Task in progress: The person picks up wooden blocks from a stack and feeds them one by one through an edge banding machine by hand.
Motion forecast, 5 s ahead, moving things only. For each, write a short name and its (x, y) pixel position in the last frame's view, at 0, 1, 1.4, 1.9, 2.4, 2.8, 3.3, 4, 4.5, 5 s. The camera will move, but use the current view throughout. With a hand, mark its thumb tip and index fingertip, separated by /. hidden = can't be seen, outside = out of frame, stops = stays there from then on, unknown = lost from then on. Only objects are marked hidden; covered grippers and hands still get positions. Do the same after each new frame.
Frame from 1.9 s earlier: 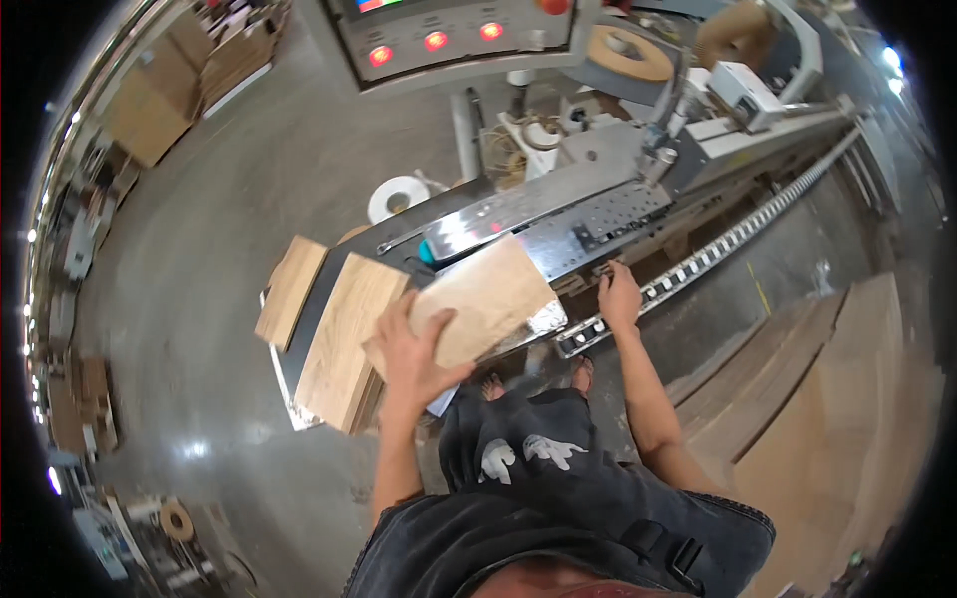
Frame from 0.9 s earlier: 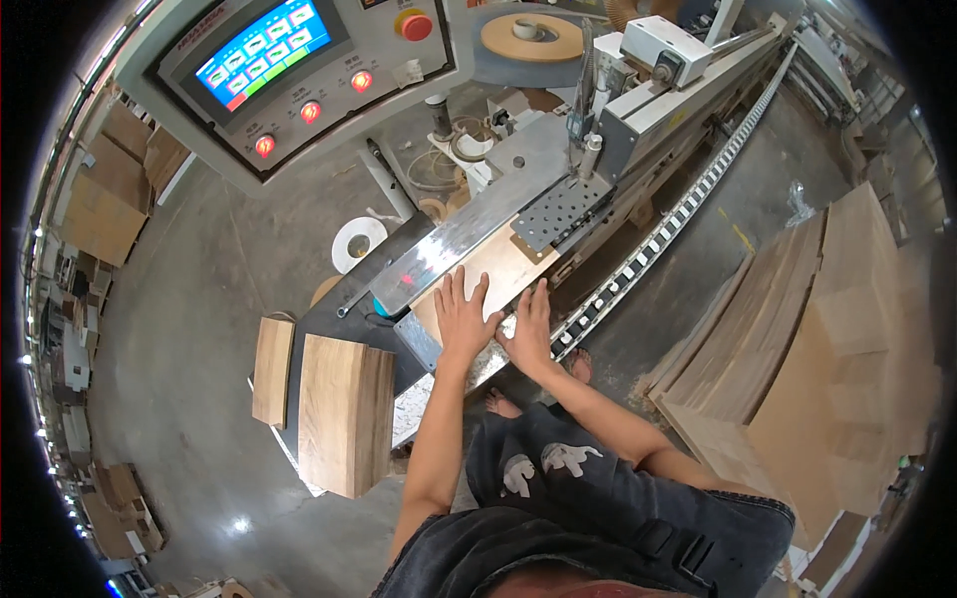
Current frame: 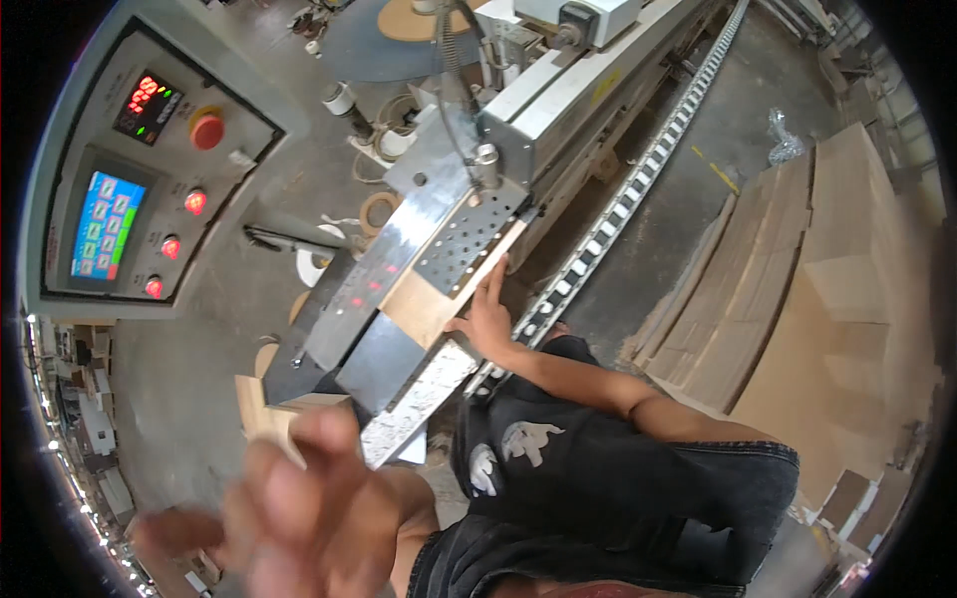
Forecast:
light wooden board: (452, 271) (499, 222) hidden hidden hidden hidden hidden hidden hidden hidden
light wooden board: (295, 419) (295, 419) (295, 419) (307, 449) (299, 445) (404, 382) (417, 330) (408, 316) (418, 310) (450, 268)
left hand: outside/(177, 513) outside (343, 477)/(313, 472) (340, 480)/(290, 471) (330, 488)/(284, 470) (419, 436)/(382, 404) (437, 371)/(406, 337) (421, 355)/(393, 324) (407, 375)/(389, 362) (443, 343)/(435, 335)
right hand: (443, 328)/(481, 274) (520, 220)/(565, 181) (488, 299)/(497, 259) (503, 279)/(514, 246) (508, 277)/(518, 248) (507, 277)/(519, 249) (509, 281)/(519, 254) (421, 370)/(446, 323) (423, 357)/(468, 305) (452, 312)/(504, 255)

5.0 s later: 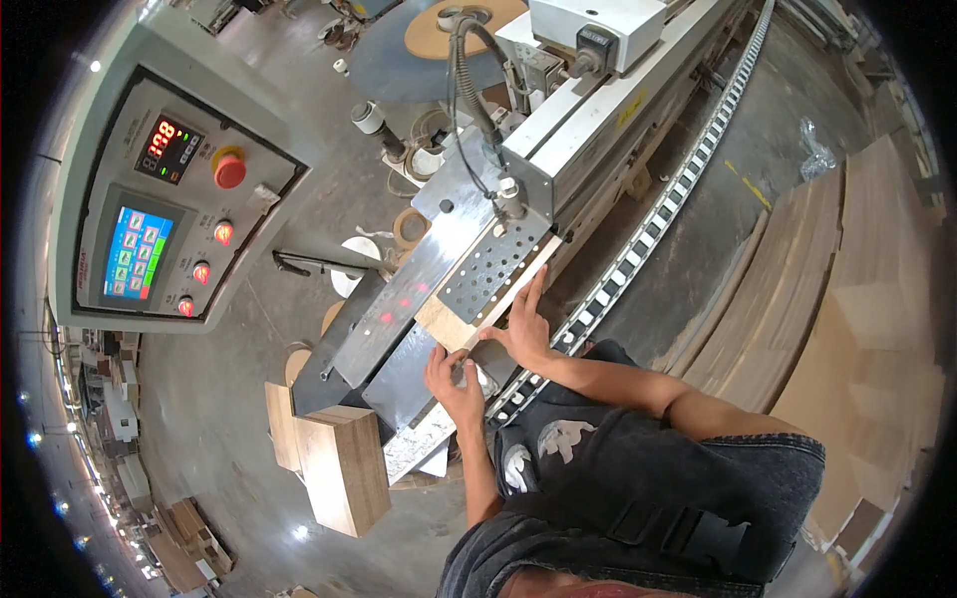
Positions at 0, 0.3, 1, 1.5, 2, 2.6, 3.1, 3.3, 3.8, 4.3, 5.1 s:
light wooden board: (478, 290) (519, 273) (555, 237) hidden hidden hidden hidden hidden hidden hidden hidden
light wooden board: (323, 472) (323, 472) (323, 472) (329, 458) (330, 469) (425, 390) (432, 348) (431, 346) (442, 338) (470, 306) (524, 259)
left hand: (469, 363)/(462, 354) (498, 343)/(492, 334) (450, 401)/(434, 386) (358, 486)/(321, 476) (361, 495)/(320, 474) (448, 422)/(420, 385) (454, 382)/(431, 347) (452, 380)/(430, 346) (451, 384)/(429, 351) (493, 389)/(473, 354) (554, 346)/(543, 314)
right hand: (479, 333)/(533, 278) (500, 307)/(544, 260) (511, 333)/(517, 309) (522, 337)/(534, 325) (531, 316)/(540, 301) (531, 317)/(541, 309) (517, 339)/(525, 321) (470, 386)/(487, 346) (459, 382)/(484, 342) (477, 351)/(511, 305) (516, 275)/(564, 225)

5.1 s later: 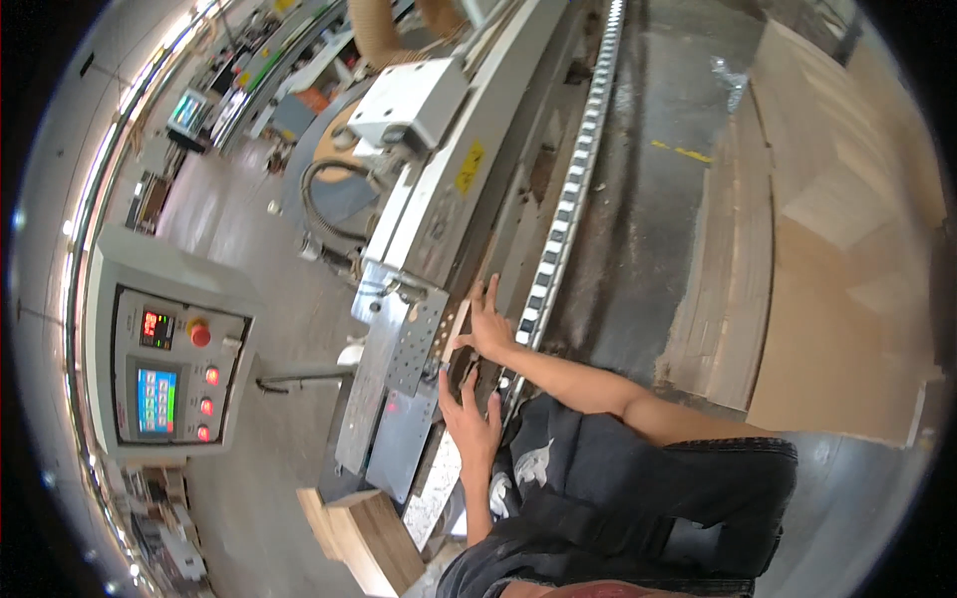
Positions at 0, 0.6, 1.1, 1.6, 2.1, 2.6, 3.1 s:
light wooden board: (357, 547) (348, 534) (353, 542) (346, 515) (413, 448) (401, 429) (405, 420)
left hand: (493, 397)/(472, 373) (372, 532)/(349, 530) (392, 557)/(354, 552) (388, 540)/(348, 525) (446, 461)/(413, 441) (436, 439)/(410, 421) (429, 444)/(407, 420)
right hand: (455, 345)/(483, 285) (454, 424)/(469, 412) (464, 404)/(476, 387) (456, 395)/(462, 381) (479, 384)/(469, 365) (460, 422)/(458, 392) (435, 461)/(436, 421)

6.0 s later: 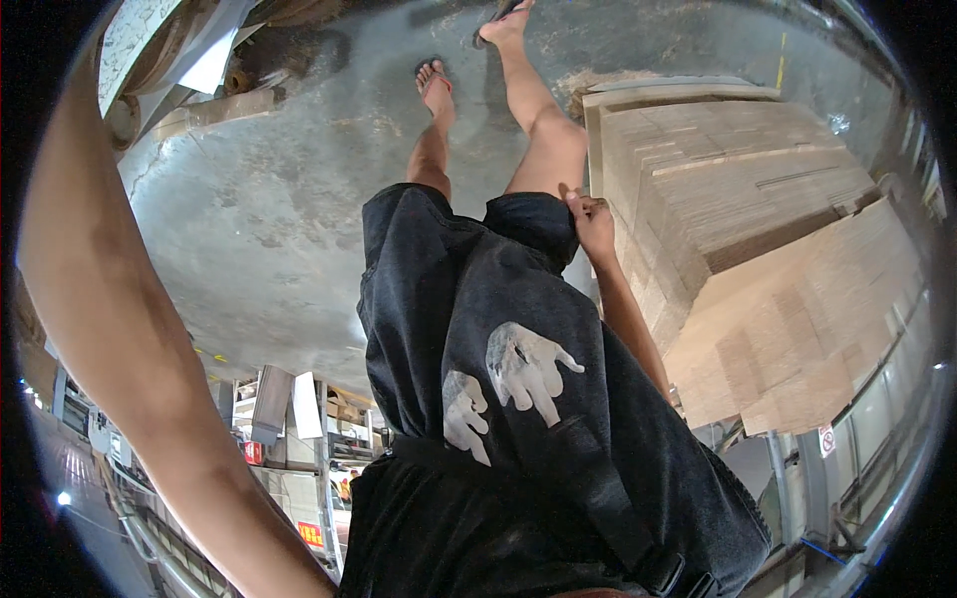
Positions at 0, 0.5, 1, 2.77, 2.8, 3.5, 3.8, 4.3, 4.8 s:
right hand: (560, 197)/(568, 201) (579, 174)/(574, 179) (562, 159)/(563, 161) unknown

